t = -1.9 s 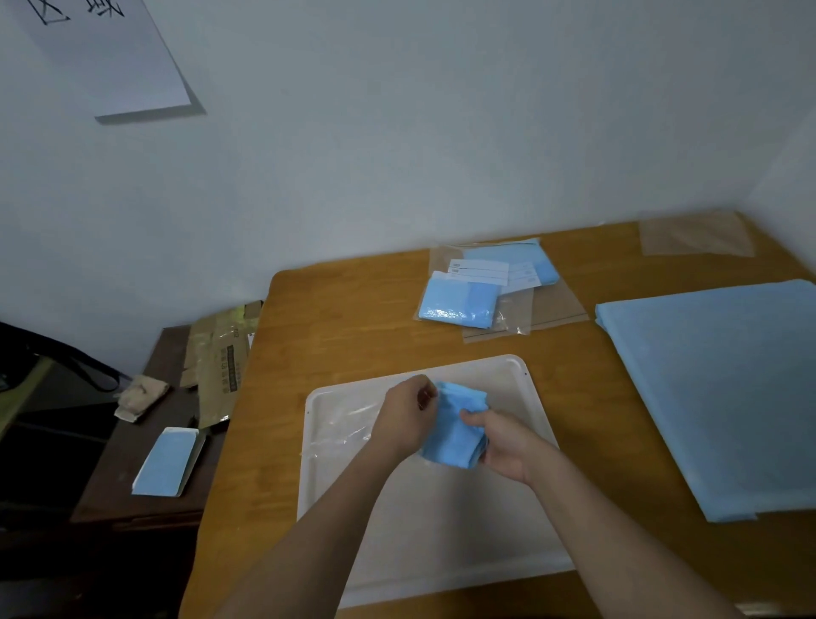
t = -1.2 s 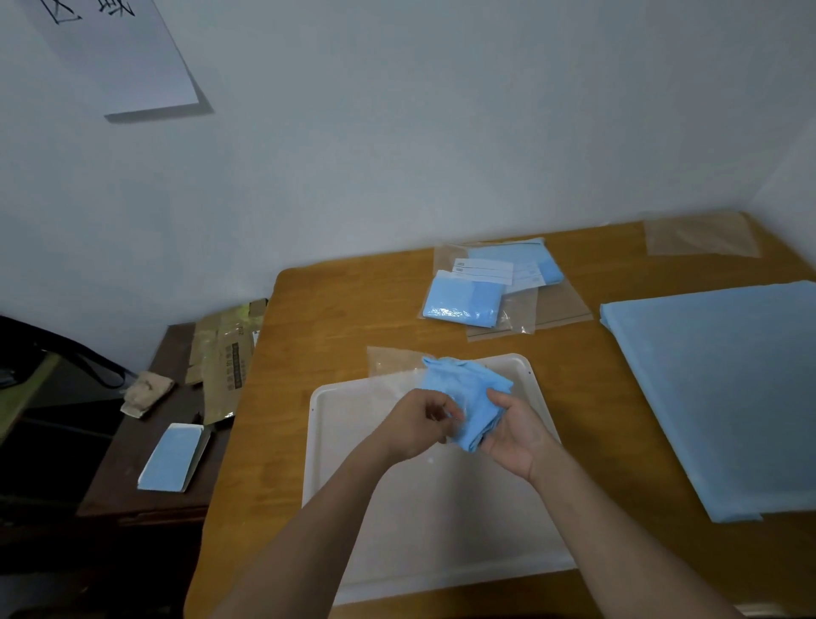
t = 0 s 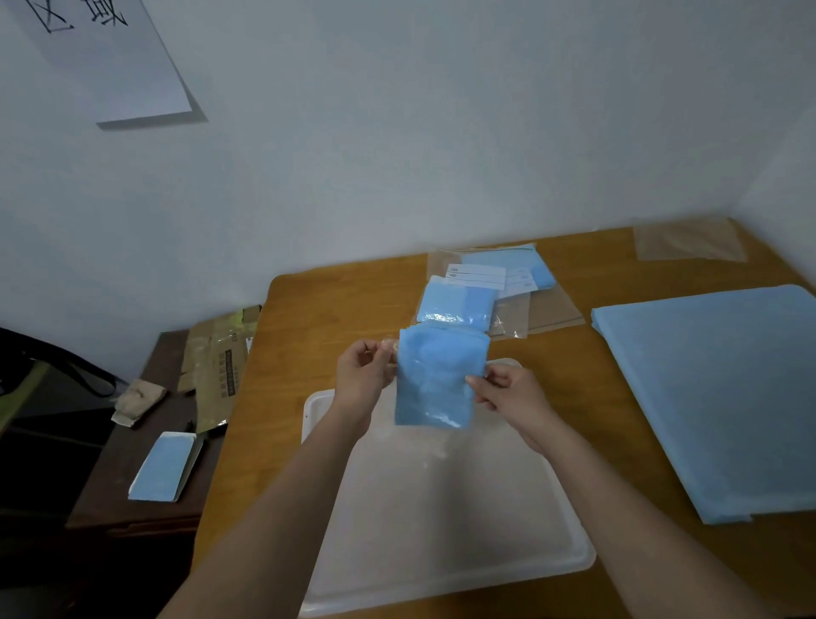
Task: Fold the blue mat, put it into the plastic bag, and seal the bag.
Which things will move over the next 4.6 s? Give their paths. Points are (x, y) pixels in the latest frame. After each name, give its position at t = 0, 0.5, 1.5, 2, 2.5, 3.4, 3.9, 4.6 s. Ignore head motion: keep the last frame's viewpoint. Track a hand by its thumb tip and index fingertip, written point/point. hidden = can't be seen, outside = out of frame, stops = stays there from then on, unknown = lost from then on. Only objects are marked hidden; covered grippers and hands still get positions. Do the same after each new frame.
folded blue mat: (439, 376) (430, 374) (418, 467) (414, 460) (445, 500) (460, 484) (455, 492) (449, 501)
small clear zip bag with red seal: (436, 387) (426, 363) (410, 489) (405, 459) (446, 480) (450, 466) (449, 471) (442, 475)
left hand: (387, 341)/(391, 353) (376, 334)/(378, 343) (374, 503)/(364, 512) (367, 440)/(379, 450) (407, 479)/(408, 459) (457, 458)/(444, 424) (438, 440)/(426, 414) (431, 433)/(424, 412)
right hand: (467, 377)/(468, 375) (467, 339)/(462, 338) (465, 514)/(432, 485) (447, 459)/(447, 480) (478, 459)/(488, 440) (484, 402)/(489, 402) (457, 429)/(450, 407) (441, 438)/(443, 413)

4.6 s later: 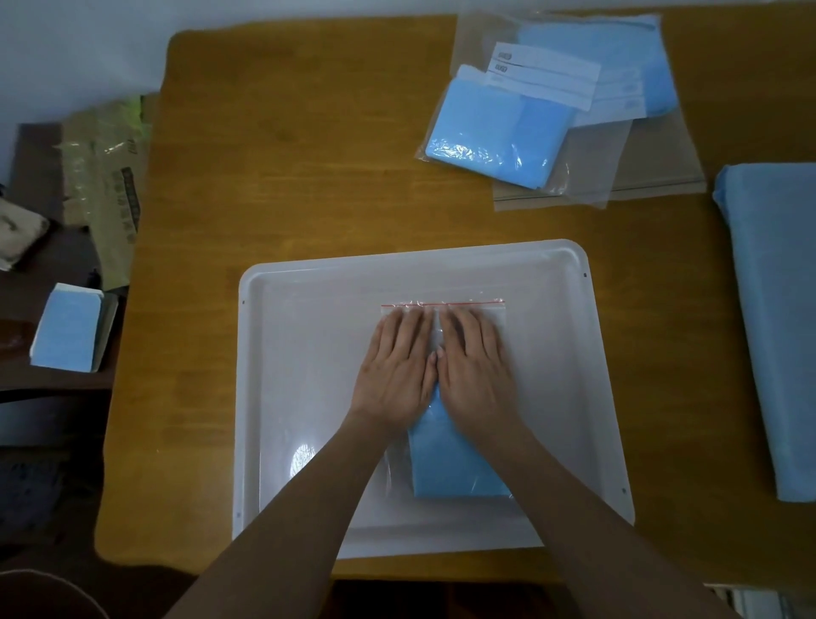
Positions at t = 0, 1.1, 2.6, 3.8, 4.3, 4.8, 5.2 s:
left hand: (434, 349)/(424, 311) (434, 352)/(425, 318) (405, 344)/(395, 308) (391, 345)/(386, 314) (392, 347)/(388, 309) (405, 340)/(388, 301) (430, 346)/(433, 304)
right hand: (447, 351)/(452, 315) (445, 345)/(451, 314) (460, 339)/(472, 308) (406, 345)/(410, 301) (457, 347)/(444, 304) (478, 348)/(477, 301) (463, 348)/(456, 306)

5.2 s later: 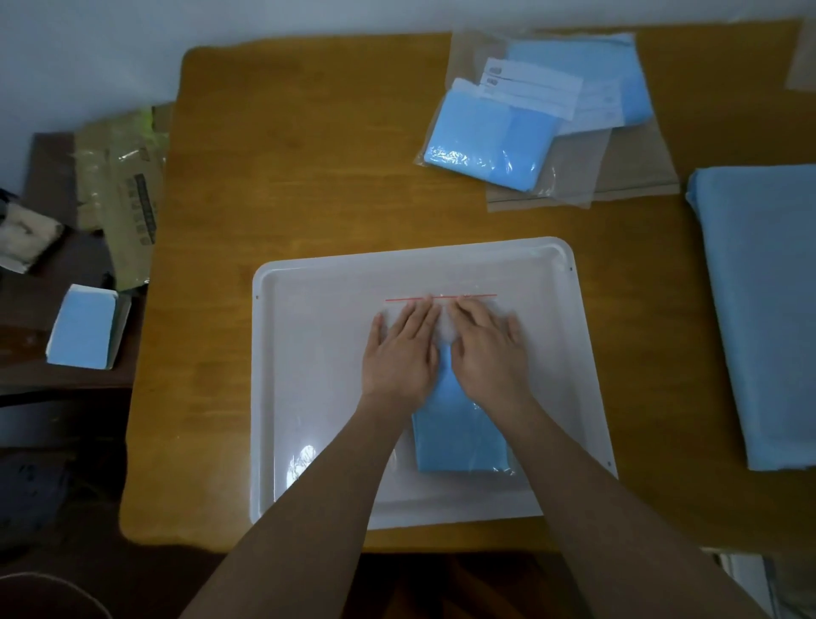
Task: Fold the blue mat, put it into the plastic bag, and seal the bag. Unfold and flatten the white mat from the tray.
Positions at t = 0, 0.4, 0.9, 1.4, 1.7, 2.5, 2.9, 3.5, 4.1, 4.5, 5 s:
folded blue mat: (456, 411) (456, 405) (458, 405) (457, 401) (458, 404) (464, 420) (582, 521) outside outside outside outside
small clear zip bag with red seal: (447, 387) (450, 383) (450, 380) (450, 378) (449, 380) (461, 397) (589, 516) outside outside outside outside
left hand: (430, 334)/(433, 297) (406, 337)/(397, 297) (403, 346)/(388, 305) (408, 342)/(389, 304) (408, 346)/(386, 310) (431, 401)/(429, 408) (547, 497)/(537, 502) outside outside (807, 567)/(815, 582) outside
right hand: (461, 336)/(453, 297) (478, 333)/(484, 299) (482, 334)/(491, 301) (480, 337)/(494, 302) (481, 337)/(491, 303) (498, 410)/(501, 421) (586, 537)/(632, 487) outside outside outside outside

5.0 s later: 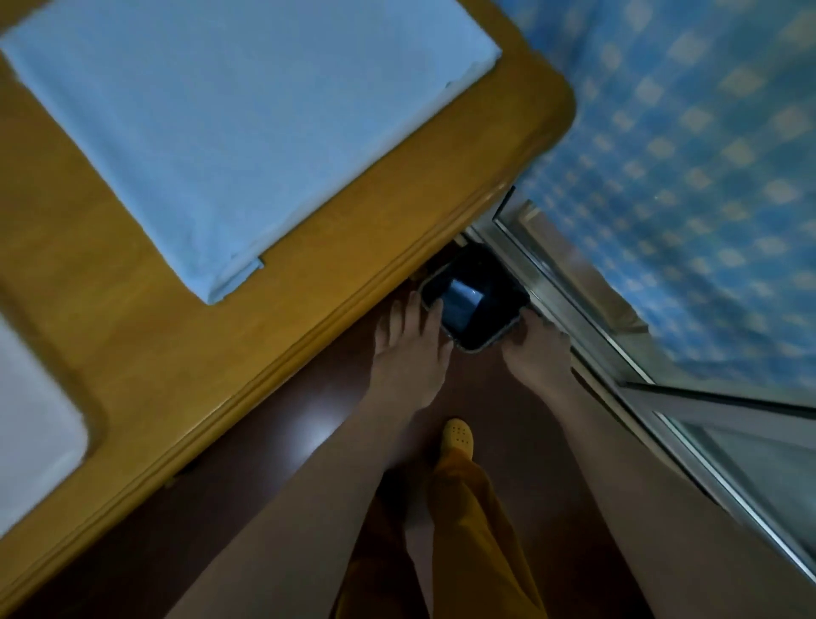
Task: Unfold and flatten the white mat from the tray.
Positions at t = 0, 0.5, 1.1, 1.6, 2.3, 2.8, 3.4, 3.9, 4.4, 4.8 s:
left hand: (445, 338)/(432, 294) (139, 356)/(120, 275) outside outside outside outside outside outside outside outside
right hand: (506, 338)/(518, 310) (308, 313)/(333, 233) outside outside outside outside outside outside outside outside

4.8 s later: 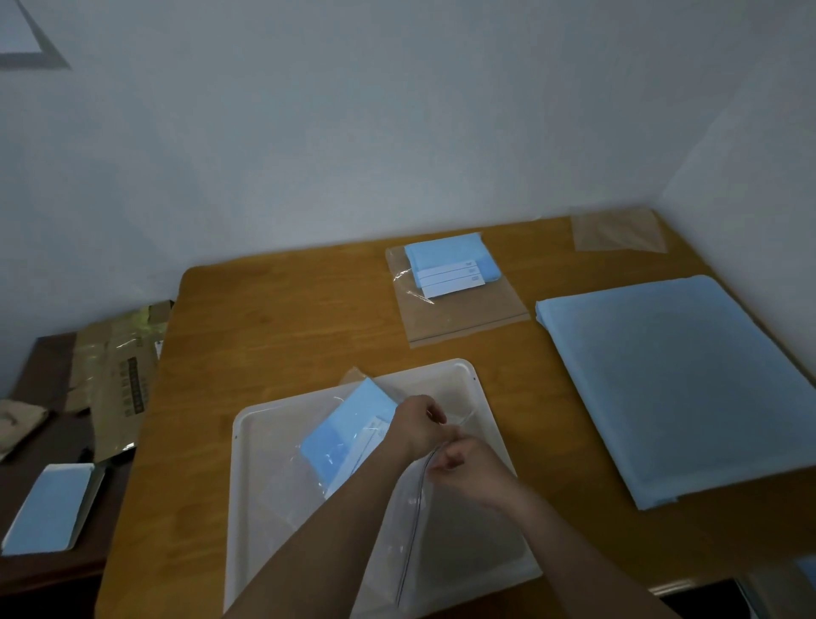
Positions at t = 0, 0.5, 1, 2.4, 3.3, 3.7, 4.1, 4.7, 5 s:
large clear zip bag with white label: (370, 491) (376, 492) (389, 480) (413, 460) (435, 443) (439, 433) (440, 427) stops
folded blue mat with white edge: (347, 437) (348, 428) (351, 411) (382, 398) (392, 386) (391, 384) (395, 381) (398, 384) (404, 384)
left hand: (461, 426)/(446, 420) (442, 416)/(440, 418) (449, 398)/(442, 400) (443, 374)/(443, 371) (466, 379)/(464, 388) (447, 367)/(455, 373) (465, 380)/(465, 385) (466, 390)/(469, 391) (460, 383)/(468, 384)
right hand: (428, 471)/(430, 472) (454, 405)/(448, 406) (453, 383)/(446, 392) (454, 367)/(455, 373) (468, 382)/(459, 386) (470, 381)/(467, 387) (480, 380)/(473, 388) (485, 390)/(482, 391) (486, 417)/(503, 399)

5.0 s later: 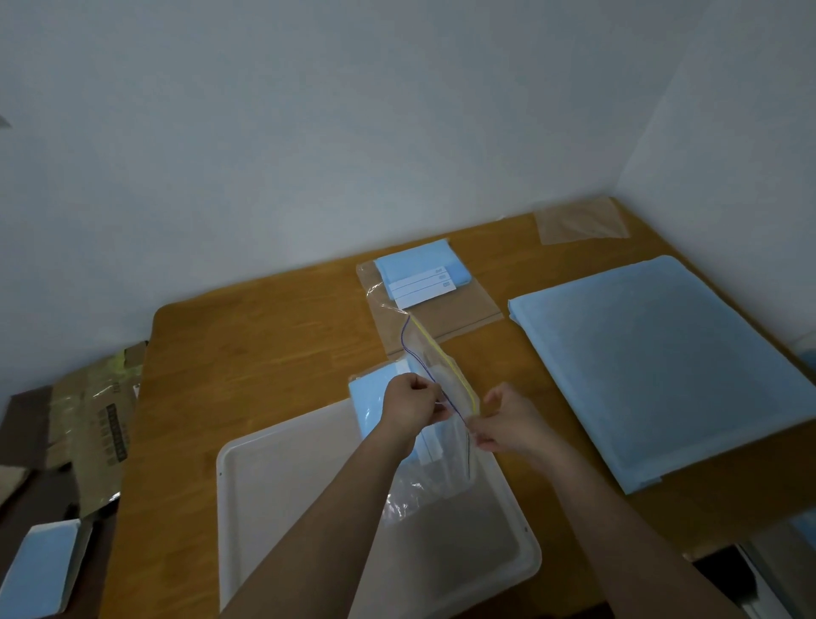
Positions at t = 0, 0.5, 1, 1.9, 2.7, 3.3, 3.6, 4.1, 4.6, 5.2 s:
large clear zip bag with white label: (423, 434) (446, 424) (449, 419) (449, 398) (426, 431) (417, 418) (378, 411) (407, 436) (450, 507) outside
folded blue mat with white edge: (379, 401) (395, 408) (404, 415) (432, 376) (477, 427) (490, 412) (506, 421) stops
left hand: (433, 393)/(440, 394) (436, 398)/(437, 408) (390, 441)/(375, 450) (401, 366)/(406, 366) (376, 423)/(372, 408) (370, 421)/(366, 420) (354, 407)/(314, 397) (355, 433)/(362, 431) (429, 494)/(440, 503) outside/(606, 547)
right hand: (463, 423)/(478, 403) (483, 413)/(496, 417) (527, 422)/(528, 425) (507, 439)/(499, 442) (501, 437)/(522, 435) (541, 415)/(539, 414) (544, 423)/(568, 418) (423, 452)/(428, 405) (456, 480)/(446, 486) outside

